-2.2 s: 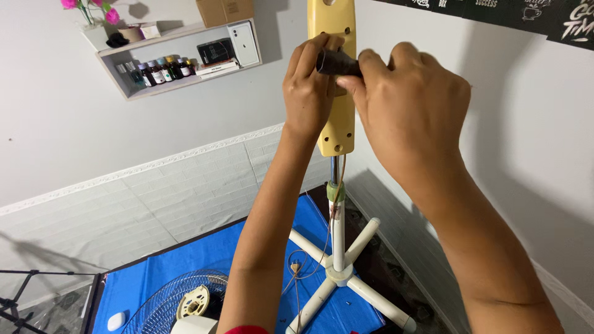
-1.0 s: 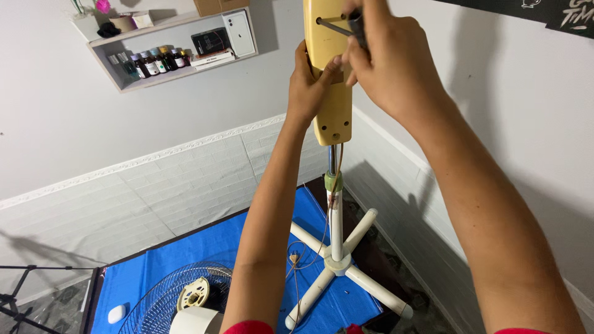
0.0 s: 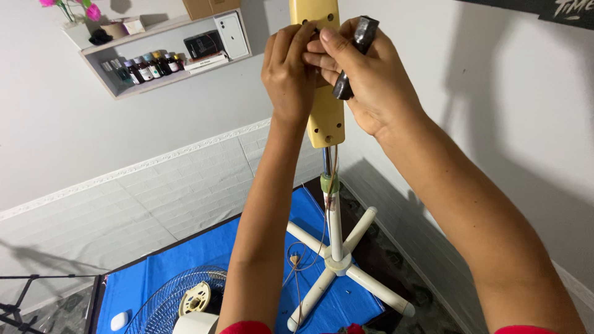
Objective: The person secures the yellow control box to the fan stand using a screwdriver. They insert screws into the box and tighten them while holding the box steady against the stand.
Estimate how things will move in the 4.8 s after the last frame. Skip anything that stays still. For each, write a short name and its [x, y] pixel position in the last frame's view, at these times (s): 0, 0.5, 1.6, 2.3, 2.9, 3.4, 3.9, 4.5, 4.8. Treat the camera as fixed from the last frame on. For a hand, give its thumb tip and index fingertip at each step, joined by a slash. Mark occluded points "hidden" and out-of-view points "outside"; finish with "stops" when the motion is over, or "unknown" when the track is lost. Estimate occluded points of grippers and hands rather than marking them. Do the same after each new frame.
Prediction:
black T-handle screwdriver: [351, 56] [330, 60] [347, 48] [346, 23] [350, 28] [365, 32] [443, 151] [433, 166] [427, 159]
left hand: [315, 44]/[310, 20] [320, 46]/[310, 19] [333, 73]/[311, 49] [339, 62]/[314, 50] [329, 50]/[300, 17] [337, 81]/[292, 54] [334, 119]/[309, 104] [310, 126]/[298, 111] [302, 51]/[285, 29]
right hand: [329, 34]/[336, 40] [331, 90]/[314, 46] [334, 42]/[342, 31] [338, 37]/[368, 5] [339, 35]/[339, 16] [366, 41]/[364, 45] [444, 151]/[435, 159] [429, 179]/[440, 148] [418, 159]/[418, 152]

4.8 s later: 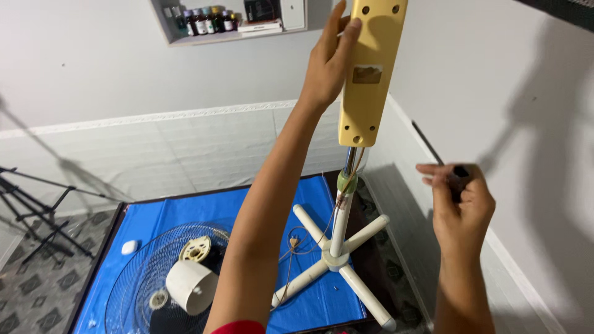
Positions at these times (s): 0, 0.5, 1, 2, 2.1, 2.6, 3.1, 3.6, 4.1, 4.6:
black T-handle screwdriver: [449, 171] [398, 54] [388, 47] [382, 28] [383, 48] [390, 52] [391, 44] [381, 32] [367, 22] [382, 41]
left hand: [355, 29]/[344, 3] [367, 24]/outside [371, 27]/outside [377, 32]/outside [377, 31]/outside [362, 42]/[354, 4] [346, 74]/[342, 49] [370, 54]/[359, 21] [336, 41]/[338, 13] [367, 56]/[354, 29]
right hand: [440, 168]/[442, 161] [391, 56]/[396, 50] [395, 52]/[387, 44] [369, 35]/[368, 31] [370, 44]/[362, 47] [392, 14]/[386, 28] outside/[397, 22] [401, 18]/outside [374, 37]/[381, 8] [397, 22]/[409, 27]

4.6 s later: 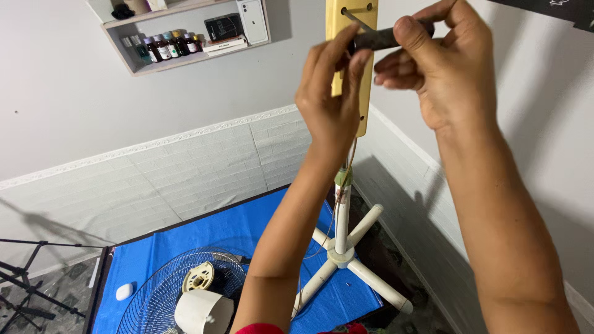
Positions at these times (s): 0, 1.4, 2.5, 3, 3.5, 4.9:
black T-handle screwdriver: [382, 37] [361, 41] [440, 119] [425, 255] [433, 303] [380, 230]
left hand: [367, 53]/[352, 29] [359, 62]/[349, 27] [362, 77]/[341, 54] unknown
right hand: [397, 16]/[406, 20] [379, 43]/[377, 1] [448, 122]/[460, 102] [433, 247]/[436, 236] [438, 295]/[437, 289] [373, 226]/[371, 215]

